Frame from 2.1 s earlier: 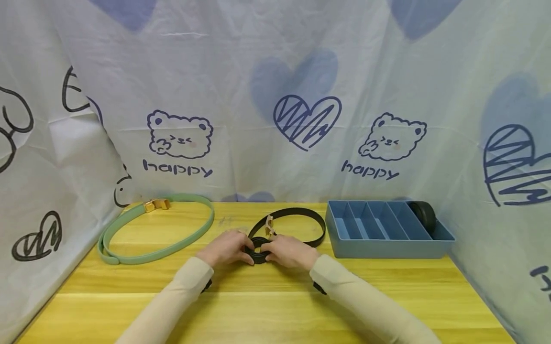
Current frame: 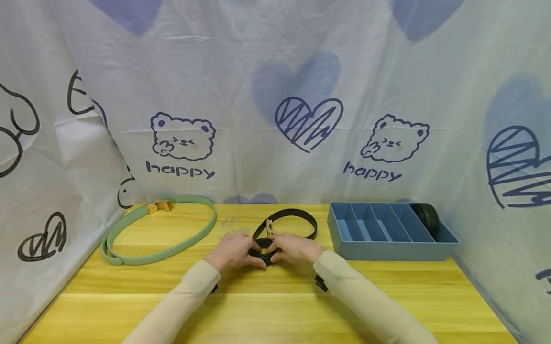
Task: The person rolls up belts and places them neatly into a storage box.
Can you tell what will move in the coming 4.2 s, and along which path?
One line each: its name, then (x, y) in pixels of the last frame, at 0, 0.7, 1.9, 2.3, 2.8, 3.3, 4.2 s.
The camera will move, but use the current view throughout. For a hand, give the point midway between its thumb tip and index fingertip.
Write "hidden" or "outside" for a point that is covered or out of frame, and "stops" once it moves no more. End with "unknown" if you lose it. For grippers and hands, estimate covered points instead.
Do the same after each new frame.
black belt with gold buckle: (279, 234) (276, 235) (273, 234) (273, 234) (272, 234) (270, 233) (266, 232)

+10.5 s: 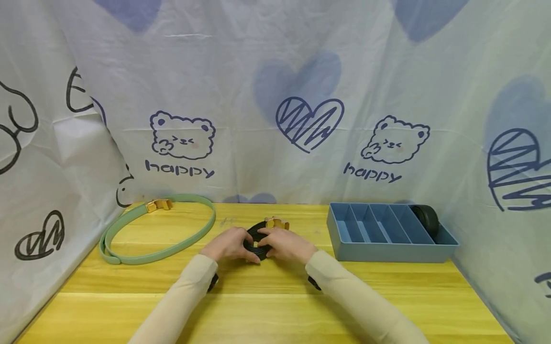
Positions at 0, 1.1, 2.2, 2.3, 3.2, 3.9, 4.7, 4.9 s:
black belt with gold buckle: (262, 238) (259, 242) (259, 243) (260, 243) (282, 228) (349, 198) (420, 205) (416, 208)
left hand: (257, 250) (257, 251) (258, 248) (257, 249) (277, 227) (318, 227) (340, 243) (341, 243)
right hand: (260, 247) (262, 246) (262, 245) (262, 244) (286, 228) (345, 206) (412, 211) (411, 214)

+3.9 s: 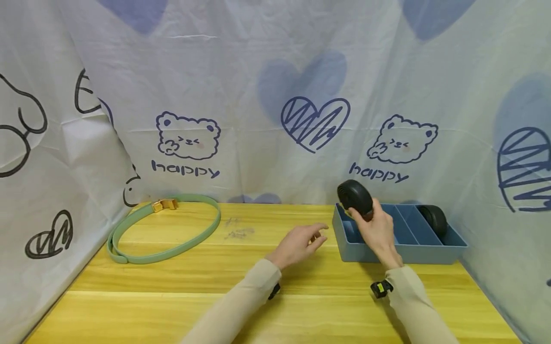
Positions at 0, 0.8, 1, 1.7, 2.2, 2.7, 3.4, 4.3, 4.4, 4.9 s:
black belt with gold buckle: (356, 199) (428, 206) (424, 209) (416, 218) (417, 218) (419, 225) stops
green belt with gold buckle: (164, 229) (164, 229) (164, 229) (164, 229) (164, 229) (164, 229) (164, 229) (164, 229) (164, 229) (175, 231)
left hand: (323, 228) (345, 243) (347, 243) (348, 243) (347, 244) (326, 241) (264, 261) (174, 247) unknown
right hand: (350, 206) (419, 212) (418, 214) (408, 220) (412, 212) (404, 202) (337, 224) (318, 237) stops

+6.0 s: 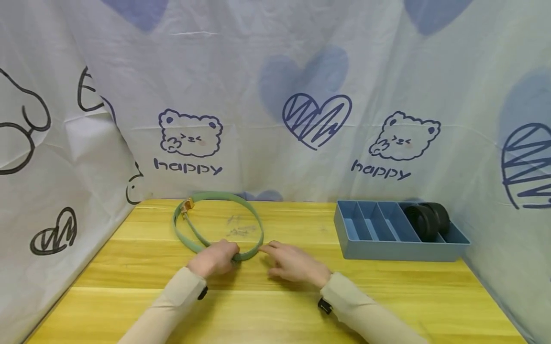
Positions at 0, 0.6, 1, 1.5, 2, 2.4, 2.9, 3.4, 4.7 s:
green belt with gold buckle: (218, 227) (244, 229) (258, 228) (261, 230) stops
left hand: (233, 259) (272, 248) (259, 248) (277, 252) (268, 262) (275, 259) (275, 259) (274, 259) (273, 255)
right hand: (261, 255) (279, 242) (298, 234) (280, 253) (283, 260) (279, 263) (276, 254) stops

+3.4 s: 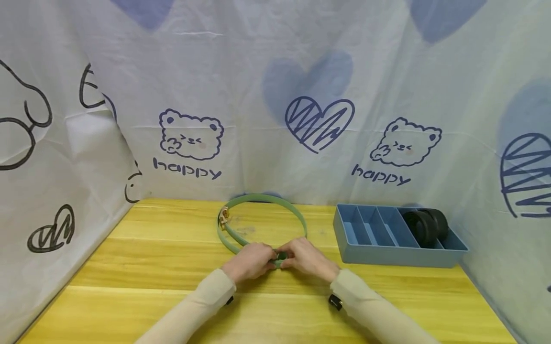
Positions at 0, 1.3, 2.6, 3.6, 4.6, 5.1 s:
right hand: (273, 255) (272, 256) (280, 258) (281, 258) (278, 260) (283, 260)

